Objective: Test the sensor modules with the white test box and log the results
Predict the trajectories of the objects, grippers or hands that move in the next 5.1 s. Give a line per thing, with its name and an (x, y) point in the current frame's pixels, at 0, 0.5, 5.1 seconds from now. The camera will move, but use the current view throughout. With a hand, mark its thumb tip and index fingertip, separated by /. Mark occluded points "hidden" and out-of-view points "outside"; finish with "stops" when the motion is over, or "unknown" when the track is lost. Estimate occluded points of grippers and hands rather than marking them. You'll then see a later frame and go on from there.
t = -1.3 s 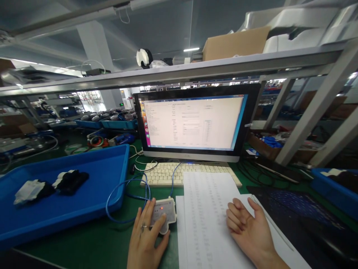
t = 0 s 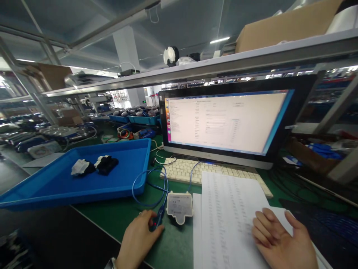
blue probe with cable: (157, 220) (161, 193) hidden
left hand: (158, 222)/(156, 219) (162, 193)/(159, 185) unknown
right hand: (278, 209)/(276, 221) (275, 209)/(274, 221) (310, 246)/(326, 268)

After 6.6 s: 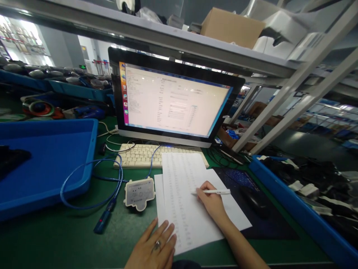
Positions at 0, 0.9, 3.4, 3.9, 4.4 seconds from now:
white pen: (214, 192) (212, 194) (221, 189) (222, 190) (216, 191)
right hand: (196, 188)/(202, 193) (197, 190)/(202, 198) (205, 185)/(205, 188) (208, 189)/(211, 194) (203, 191)/(206, 196)

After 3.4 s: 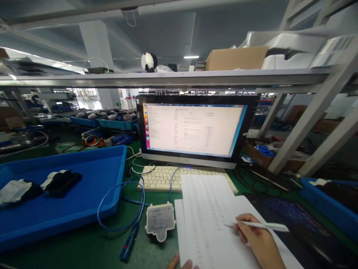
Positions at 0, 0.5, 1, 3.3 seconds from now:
white pen: (260, 226) (261, 226) (252, 227) (251, 220)
right hand: (235, 217)/(237, 221) (240, 222)/(246, 230) (234, 224)/(239, 232) (270, 207)/(282, 230)

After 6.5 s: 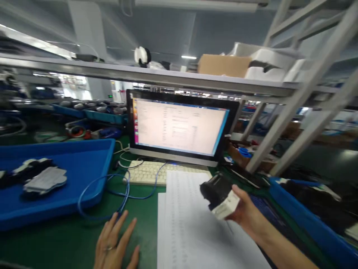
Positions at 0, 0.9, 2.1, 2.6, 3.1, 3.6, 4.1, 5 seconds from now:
white and black sensor module: (220, 196) (143, 210) stops
right hand: (230, 185)/(217, 191) (191, 188)/(189, 203) (192, 193)/(191, 206) stops

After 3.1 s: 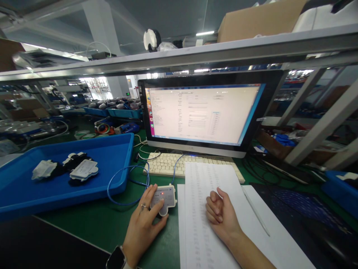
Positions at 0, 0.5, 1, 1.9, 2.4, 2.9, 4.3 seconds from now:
left hand: (162, 211)/(164, 202) (162, 211)/(164, 202) (162, 211)/(164, 202) (162, 211)/(164, 202) (162, 211)/(164, 202) (163, 211)/(164, 201) (143, 212)/(142, 205)

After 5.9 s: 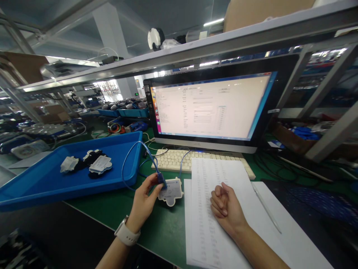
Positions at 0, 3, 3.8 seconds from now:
blue probe with cable: (161, 180) (162, 188) (149, 187)
white pen: (267, 209) (267, 209) (260, 207)
left hand: (162, 185)/(160, 174) (160, 193)/(164, 187) (153, 185)/(150, 174)

